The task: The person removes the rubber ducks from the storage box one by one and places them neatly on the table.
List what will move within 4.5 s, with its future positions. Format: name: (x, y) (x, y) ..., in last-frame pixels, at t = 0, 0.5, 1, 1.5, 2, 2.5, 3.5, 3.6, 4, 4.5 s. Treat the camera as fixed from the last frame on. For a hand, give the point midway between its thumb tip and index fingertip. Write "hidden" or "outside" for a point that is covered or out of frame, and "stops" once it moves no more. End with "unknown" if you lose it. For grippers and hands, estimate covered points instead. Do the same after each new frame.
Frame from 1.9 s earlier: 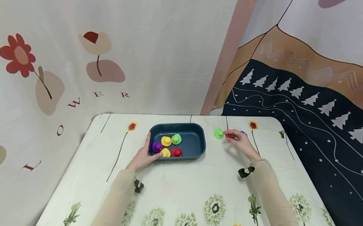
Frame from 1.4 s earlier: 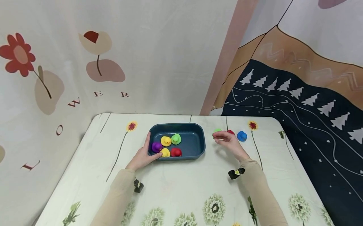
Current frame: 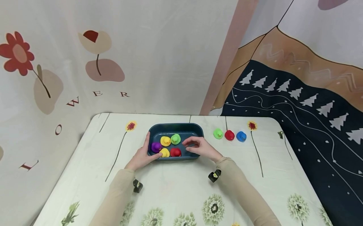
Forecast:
yellow rubber duck: (165, 153) (165, 153) (165, 153) (163, 153) (164, 152) (164, 150) (171, 148) (172, 147) (180, 143) (192, 137)
right hand: (180, 147) (167, 150) (159, 151) (158, 154) (158, 154) (159, 150) (166, 148) (168, 147) (177, 142) (189, 136)

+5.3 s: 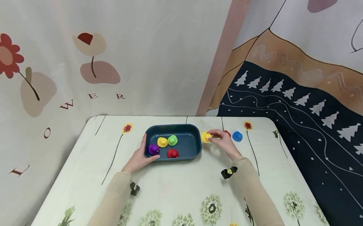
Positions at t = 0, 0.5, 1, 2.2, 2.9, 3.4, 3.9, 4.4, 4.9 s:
yellow rubber duck: (206, 137) (214, 141) (225, 146) (249, 143) (248, 138) stops
right hand: (203, 136) (212, 140) (222, 145) (248, 142) (247, 136) (247, 137) (248, 136) (247, 135) (224, 140)

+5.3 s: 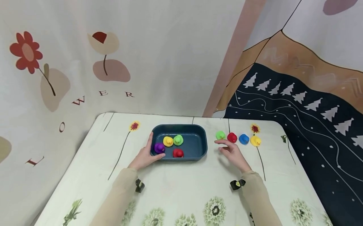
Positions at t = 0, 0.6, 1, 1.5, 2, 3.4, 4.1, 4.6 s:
red rubber duck: (179, 153) (179, 153) (179, 153) (179, 153) (177, 152) (185, 144) (198, 144) (204, 142)
right hand: (212, 145) (190, 150) (176, 150) (171, 151) (171, 154) (181, 143) (194, 142) (202, 141)

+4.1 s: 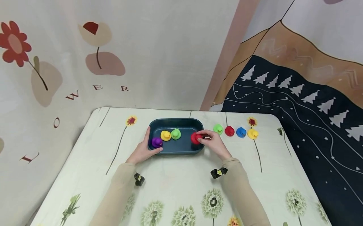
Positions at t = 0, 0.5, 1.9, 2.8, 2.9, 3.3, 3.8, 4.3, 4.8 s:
red rubber duck: (196, 138) (202, 137) (220, 141) stops
right hand: (192, 136) (200, 136) (217, 139) (216, 139) (216, 139) (217, 137) (216, 136) (204, 140) (193, 142)

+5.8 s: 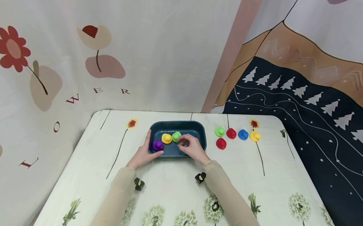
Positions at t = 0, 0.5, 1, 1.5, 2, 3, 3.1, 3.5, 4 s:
green rubber duck: (176, 137) (176, 137) (176, 138) (176, 139) (177, 139) (184, 139) (187, 139) (198, 137) (206, 136)
right hand: (173, 144) (169, 137) (169, 137) (169, 138) (171, 137) (181, 139) (183, 139) (194, 136) (203, 135)

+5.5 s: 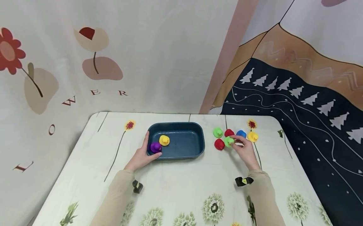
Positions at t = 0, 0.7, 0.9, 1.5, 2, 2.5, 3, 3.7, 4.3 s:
right hand: (226, 141) (229, 143) (229, 144) (230, 145) (230, 144) (231, 141) (219, 141) (192, 149) (172, 153)

